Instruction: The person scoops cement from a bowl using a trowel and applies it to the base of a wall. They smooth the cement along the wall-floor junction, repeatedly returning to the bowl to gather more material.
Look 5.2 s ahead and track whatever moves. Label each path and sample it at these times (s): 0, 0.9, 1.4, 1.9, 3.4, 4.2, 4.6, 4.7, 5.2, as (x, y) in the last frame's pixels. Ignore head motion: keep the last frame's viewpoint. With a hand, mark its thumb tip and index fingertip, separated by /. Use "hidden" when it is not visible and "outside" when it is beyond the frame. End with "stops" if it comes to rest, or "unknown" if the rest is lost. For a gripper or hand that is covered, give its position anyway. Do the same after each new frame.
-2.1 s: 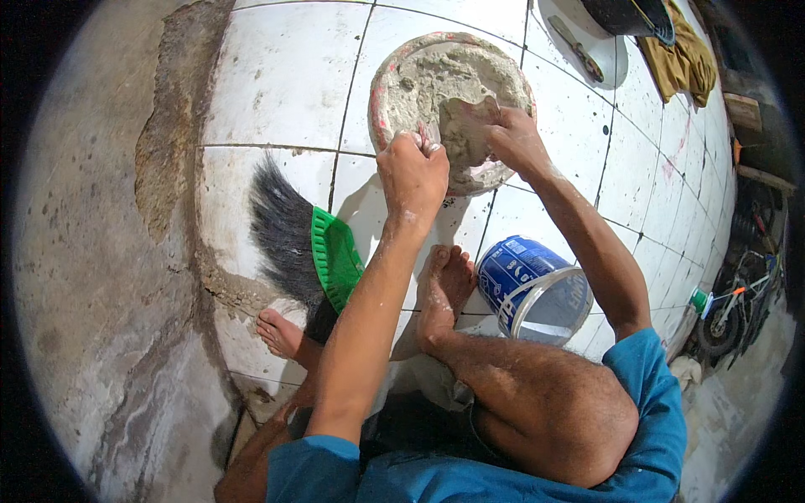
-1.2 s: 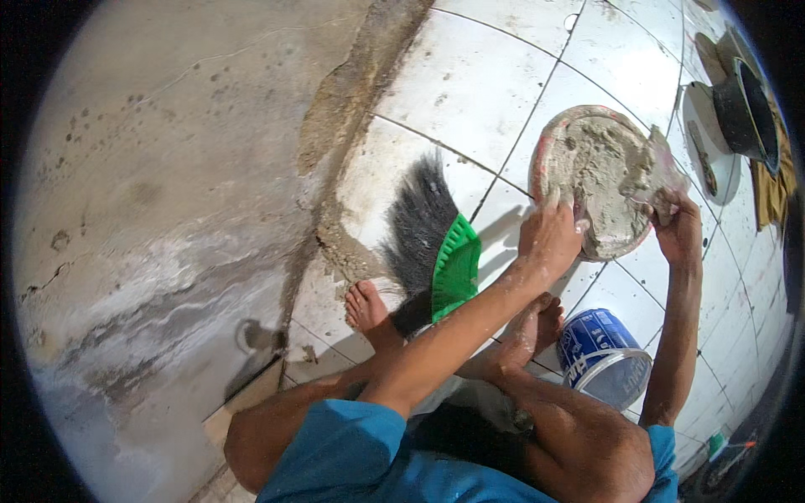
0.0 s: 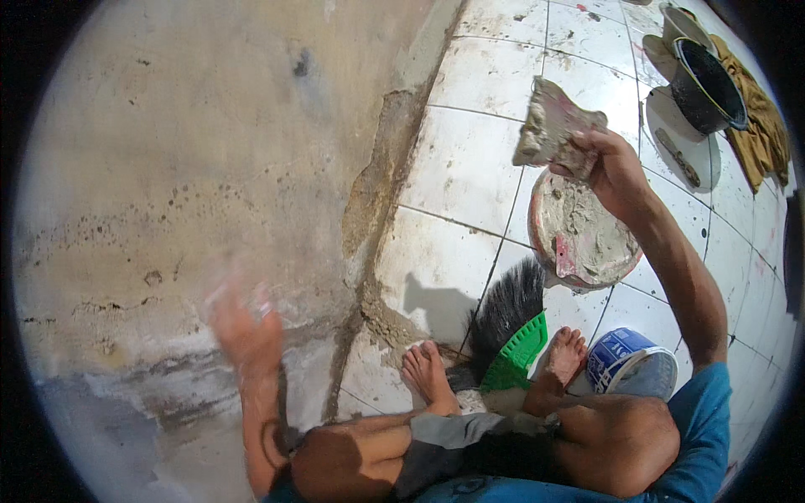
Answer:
wide pink plastic scraper: (557, 130) (388, 104) (419, 89) (376, 182) (401, 91) (380, 178) (389, 184) (498, 173) (607, 244)
right hand: (579, 134)/(563, 134) (388, 135)/(384, 115) (429, 103)/(417, 82) (390, 205)/(375, 180) (409, 110)/(401, 96) (390, 190)/(383, 168) (412, 197)/(403, 189) (486, 175)/(494, 179) (614, 258)/(609, 247)

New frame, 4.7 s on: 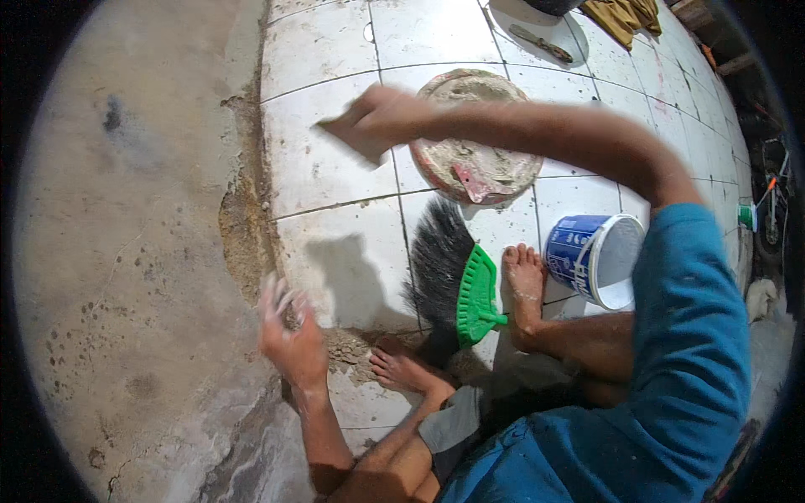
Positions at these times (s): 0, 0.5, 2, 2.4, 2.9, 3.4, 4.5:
wide pink plastic scraper: (352, 133) (501, 149) (474, 123) (473, 164) (482, 173) (469, 173) (479, 165)
pink plastic putty scraper: (473, 181) (473, 181) (455, 199) (489, 206) (484, 203) (476, 201) (476, 199)
left hand: (300, 299)/(277, 281) (455, 206)/(442, 214) (461, 219)/(451, 220) (490, 230)/(483, 224) (490, 231)/(479, 221) (484, 227)/(481, 223) (475, 227)/(475, 217)
right hand: (340, 141)/(351, 142) (516, 158)/(505, 151) (485, 122)/(488, 121) (499, 156)/(486, 153) (502, 163)/(490, 164) (501, 165)/(483, 161) (489, 176)/(482, 173)

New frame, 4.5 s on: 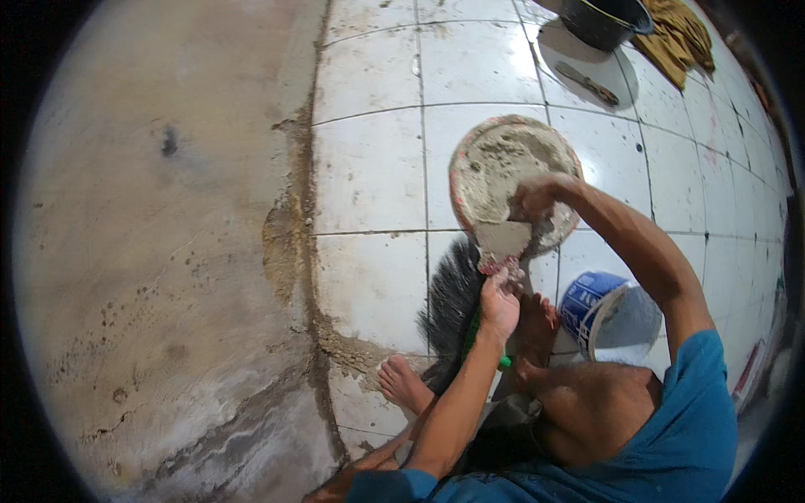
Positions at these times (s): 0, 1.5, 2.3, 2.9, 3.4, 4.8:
wide pink plastic scraper: (518, 209) (558, 192) (528, 214) (548, 178) (543, 201) (543, 181)
pink plastic putty scraper: (502, 246) (474, 238) (479, 233) (479, 234) (497, 212) (499, 222)
left hand: (501, 271)/(504, 260) (473, 257)/(460, 257) (485, 252)/(472, 251) (468, 239)/(472, 237) (484, 205)/(497, 197) (480, 223)/(485, 202)
right hand: (526, 222)/(521, 217) (558, 199)/(556, 196) (527, 212)/(524, 209) (548, 176)/(541, 163) (553, 211)/(541, 193) (558, 181)/(547, 174)

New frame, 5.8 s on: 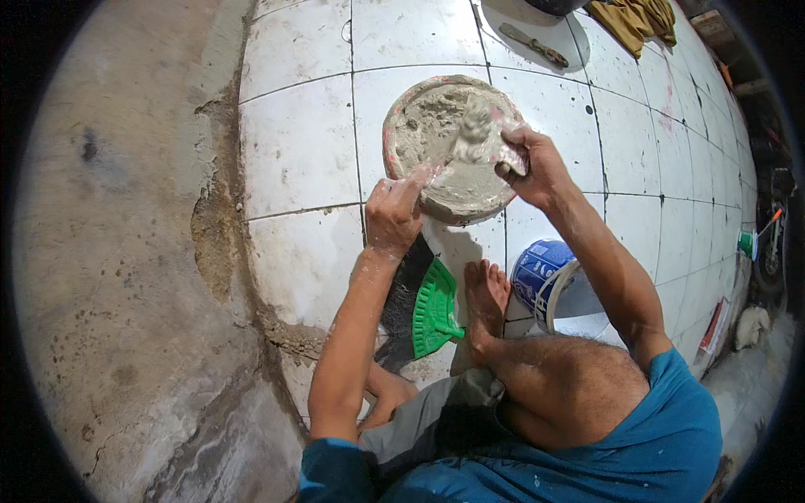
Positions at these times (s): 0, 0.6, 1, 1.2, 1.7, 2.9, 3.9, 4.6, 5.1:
wide pink plastic scraper: (491, 138) (517, 110) (493, 99) (417, 76) (231, 115) (204, 179) (225, 217) (223, 182) (225, 105)
pink plastic putty scraper: (431, 174) (415, 172) stops
left hand: (411, 205)/(429, 172) (408, 240)/(397, 207) (343, 336)/(343, 314) (302, 370)/(297, 352) (318, 360)/(311, 348) (309, 364)/(305, 359) (312, 368)/(308, 362) (304, 360)/(300, 352) (311, 377)/(307, 369)
right hand: (508, 132)/(500, 128) (539, 106)/(525, 103) (518, 90)/(502, 88) (447, 70)/(425, 72) (246, 122)/(236, 117) (226, 203)/(206, 178) (259, 223)/(234, 203) (246, 194)/(226, 174) (245, 119)/(226, 103)

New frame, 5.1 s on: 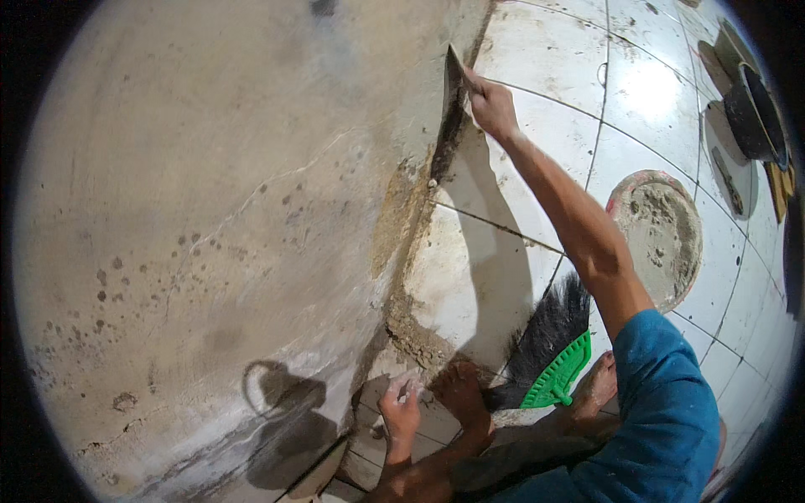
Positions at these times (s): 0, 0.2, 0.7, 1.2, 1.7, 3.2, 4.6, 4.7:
wide pink plastic scraper: (457, 69) (425, 153) (473, 34) (392, 234) (586, 236) (685, 254) (677, 291) (675, 292)
pink plastic putty scraper: (619, 252) (619, 252) (619, 252) (619, 252) (619, 252) (631, 237) (640, 272) (641, 272)
left hand: (412, 382)/(410, 372) (412, 380)/(411, 372) (415, 381)/(413, 372) (421, 375)/(418, 365) (475, 334)/(471, 318) (634, 253)/(616, 249) (618, 276)/(634, 270) (618, 276)/(635, 271)
right hand: (473, 96)/(459, 68) (443, 190)/(427, 155) (486, 59)/(474, 38) (438, 265)/(411, 239) (614, 243)/(598, 234) (696, 270)/(687, 255) (701, 309)/(691, 291) (699, 310)/(688, 292)

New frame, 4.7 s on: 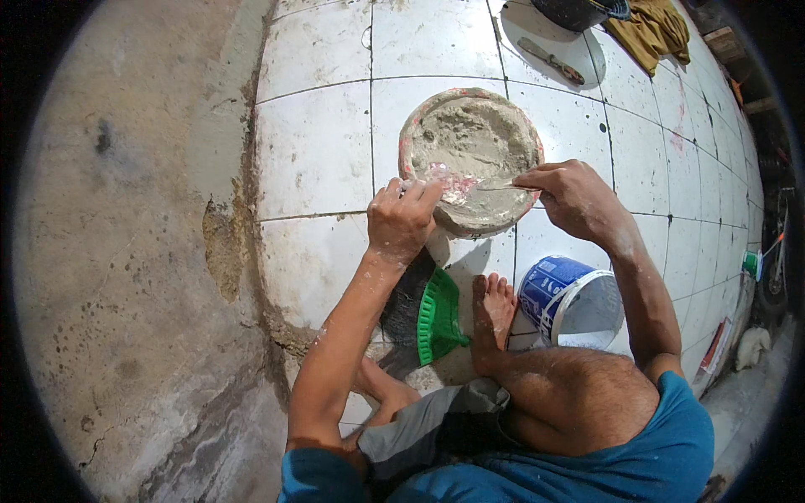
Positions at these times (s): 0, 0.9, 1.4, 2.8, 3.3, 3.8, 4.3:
wide pink plastic scraper: (501, 185) (479, 160) (453, 147) (442, 149) (445, 166) (471, 165) (482, 166)
pink plastic putty scraper: (450, 185) (433, 190) (431, 226) (436, 223) (434, 222) (427, 215) (417, 167)
left hand: (423, 201)/(437, 188) (430, 202)/(419, 201) (442, 234)/(429, 240) (444, 234)/(431, 239) (445, 232)/(434, 234) (429, 226)/(416, 229) (425, 179)/(409, 177)
right hand: (542, 188)/(518, 178) (494, 162)/(489, 157) (474, 149)/(478, 145) (459, 153)/(451, 152) (470, 170)/(460, 166) (495, 166)/(486, 161) (491, 169)/(492, 167)

